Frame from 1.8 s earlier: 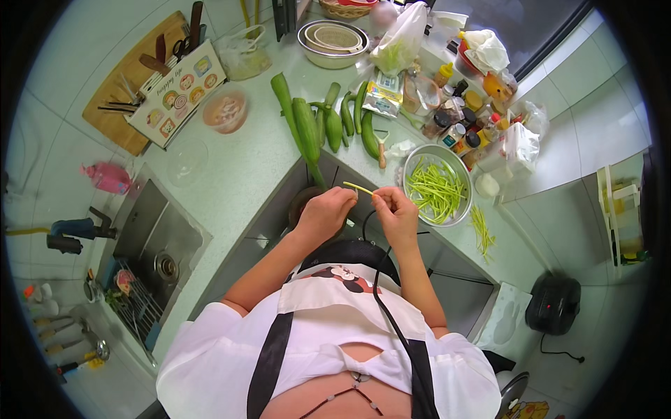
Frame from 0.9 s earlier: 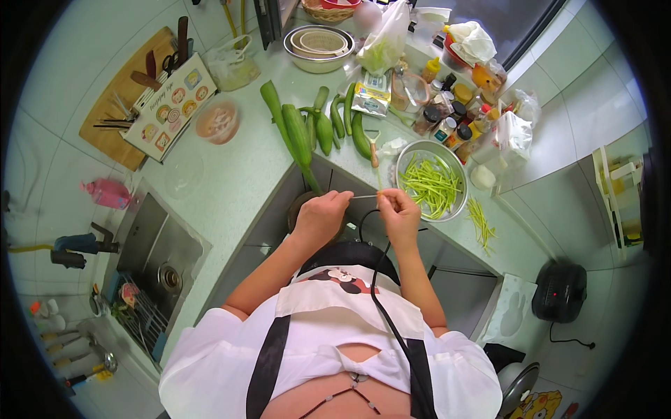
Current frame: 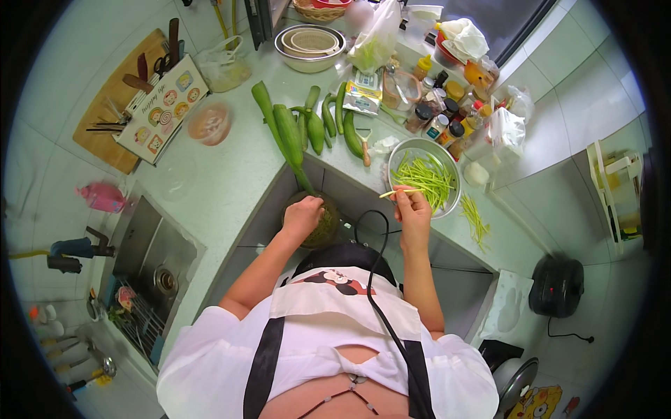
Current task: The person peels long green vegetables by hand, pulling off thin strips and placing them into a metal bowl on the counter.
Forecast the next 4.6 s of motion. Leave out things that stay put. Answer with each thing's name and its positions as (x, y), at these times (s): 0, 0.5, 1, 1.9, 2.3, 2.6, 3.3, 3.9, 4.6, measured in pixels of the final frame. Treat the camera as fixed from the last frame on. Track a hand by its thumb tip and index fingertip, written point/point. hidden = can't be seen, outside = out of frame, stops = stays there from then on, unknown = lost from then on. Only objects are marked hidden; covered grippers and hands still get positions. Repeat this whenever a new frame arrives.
thin green vegetable stem: (399, 191) (380, 196) (385, 202) (373, 207) (361, 196) (359, 193) (361, 197) (368, 195) (379, 199)
left hand: (323, 209)/(322, 205) (363, 204)/(359, 197) (365, 205)/(363, 200) (361, 209)/(362, 202) (347, 194)/(349, 192) (349, 190)/(354, 179) (353, 193)/(357, 186) (357, 196)/(360, 193) (366, 201)/(371, 196)
right hand: (400, 190)/(395, 187) (379, 197)/(375, 193) (401, 203)/(403, 203) (383, 205)/(384, 208) (372, 201)/(372, 203) (367, 200)/(367, 199) (367, 203)/(369, 200) (375, 201)/(377, 200) (389, 204)/(390, 205)

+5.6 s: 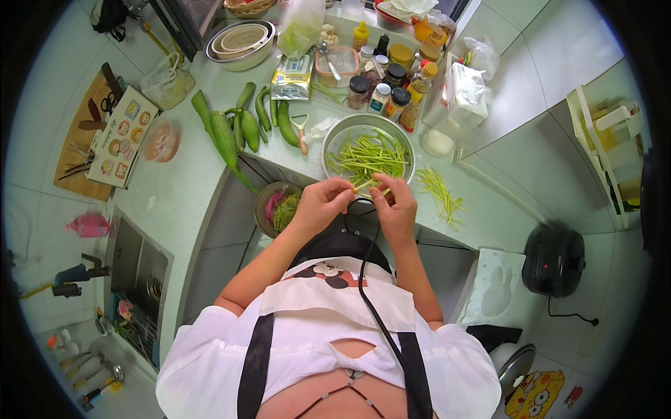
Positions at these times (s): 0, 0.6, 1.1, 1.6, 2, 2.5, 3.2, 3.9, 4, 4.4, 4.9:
long curved pale green stem: hidden hidden hidden hidden hidden hidden (447, 204) (457, 173) (459, 173) (437, 171) (359, 170)
left hand: (350, 194)/(352, 191) (354, 200)/(356, 196) (353, 204)/(355, 196) (354, 202)/(355, 196) (356, 200)/(355, 196) (276, 194)/(276, 190) (317, 184)/(317, 179) (347, 201)/(348, 197) (347, 201)/(348, 197) (343, 194)/(345, 189) (322, 199)/(326, 194)
right hand: (374, 189)/(377, 179) (369, 204)/(370, 199) (373, 201)/(373, 194) (366, 202)/(366, 197) (387, 187)/(384, 183) (409, 164)/(411, 155) (447, 212)/(448, 207) (469, 191)/(468, 190) (472, 191)/(471, 189) (472, 188)/(472, 184) (400, 174)/(400, 166)

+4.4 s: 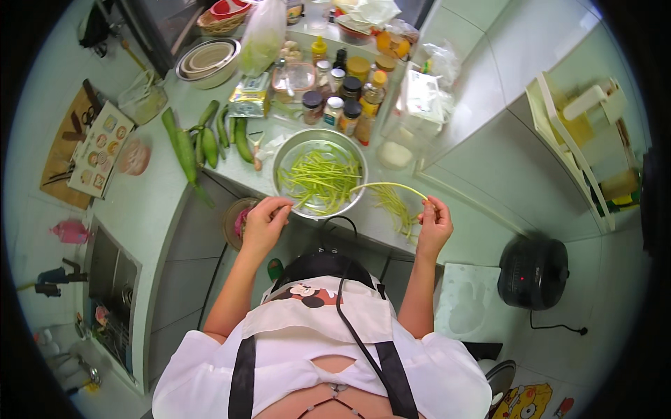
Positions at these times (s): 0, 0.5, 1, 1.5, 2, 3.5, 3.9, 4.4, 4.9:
long curved pale green stem: (389, 184) (295, 185) (233, 201) (219, 217) (223, 213) (227, 215) (228, 213) hidden hidden
left hand: (286, 209)/(289, 204) (261, 213)/(266, 208) (202, 192)/(206, 185) (199, 206)/(211, 186) (203, 202)/(212, 197) (221, 211)/(226, 210) (226, 212)/(229, 212) (232, 212)/(234, 210) (290, 205)/(296, 205)
right hand: (428, 201)/(428, 196) (336, 187)/(336, 180) (264, 229)/(259, 219) (251, 227)/(246, 218) (248, 227)/(246, 218) (298, 226)/(299, 219) (309, 229)/(309, 222) (347, 227)/(344, 223) (392, 226)/(397, 221)

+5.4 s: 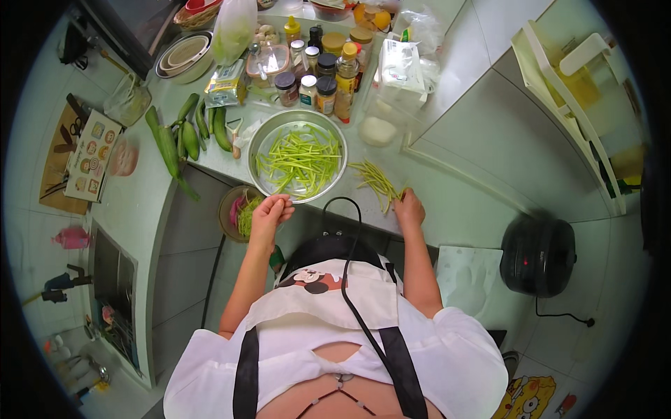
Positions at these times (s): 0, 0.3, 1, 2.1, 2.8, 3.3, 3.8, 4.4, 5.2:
thin green vegetable stem: (401, 194) (408, 181) (350, 164) (253, 186) (263, 195) (265, 190) (306, 163) (289, 185) (276, 204)
left hand: (280, 201)/(286, 198) (271, 205)/(277, 202) (262, 191)/(265, 176) (239, 178)/(248, 160) (256, 189)/(258, 186) (254, 190)/(252, 187) (254, 213)/(250, 209) (213, 212)/(209, 211) (269, 216)/(272, 213)
right hand: (394, 199)/(403, 196) (405, 189)/(410, 190) (352, 177)/(347, 178) (263, 208)/(263, 206) (270, 205)/(274, 200) (272, 197)/(278, 194) (308, 170)/(309, 168) (287, 182)/(286, 184) (278, 197)/(282, 197)

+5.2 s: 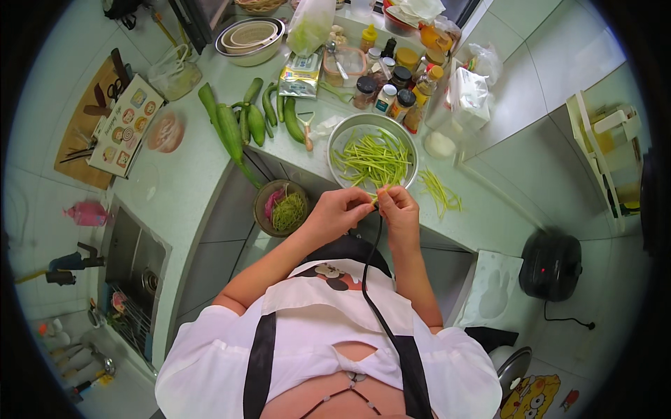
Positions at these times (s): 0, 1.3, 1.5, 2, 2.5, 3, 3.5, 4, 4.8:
thin green vegetable stem: hidden hidden hidden hidden hidden hidden hidden (436, 191) (417, 179)
left hand: (368, 209)/(367, 206) (356, 199)/(354, 193) (357, 199)/(356, 194) (357, 203)/(357, 203) (321, 190)/(323, 192) (270, 194)/(265, 191) (332, 193)/(331, 191) (367, 207)/(366, 205) (361, 194)/(361, 181)
right hand: (379, 192)/(381, 193) (375, 209)/(376, 204) (381, 204)/(383, 200) (403, 189)/(401, 186) (405, 169)/(411, 160) (404, 198)/(403, 192) (420, 214)/(419, 210) (437, 197)/(441, 192) (432, 194)/(433, 190)

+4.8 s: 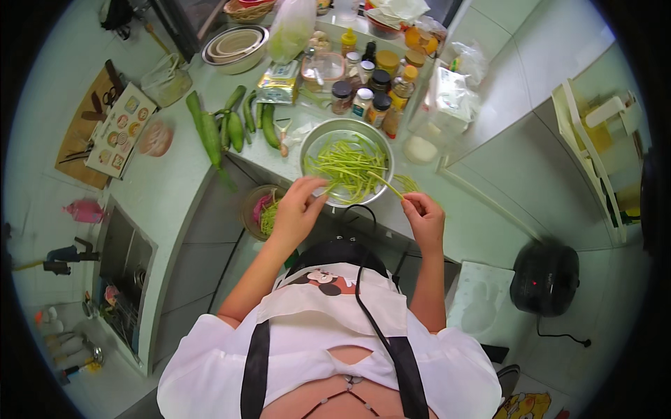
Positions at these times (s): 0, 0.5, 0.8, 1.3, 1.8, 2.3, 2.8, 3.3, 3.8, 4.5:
thin green vegetable stem: (388, 185) (315, 202) (295, 201) (275, 208) (290, 207) (305, 208) (308, 204) (302, 206) (306, 214) (313, 204)
left hand: (324, 201)/(324, 187) (292, 198)/(296, 186) (273, 195)/(277, 177) (267, 207)/(271, 184) (279, 204)/(285, 192) (288, 205)/(289, 193) (289, 198)/(289, 187) (297, 207)/(299, 186) (302, 208)/(306, 201) (298, 206)/(302, 197)
right hand: (404, 202)/(405, 198) (334, 213)/(336, 204) (314, 216)/(316, 207) (289, 219)/(292, 211) (298, 216)/(302, 208) (319, 214)/(323, 209) (322, 213)/(325, 212) (312, 218)/(315, 214) (315, 218)/(318, 215) (322, 212)/(323, 204)

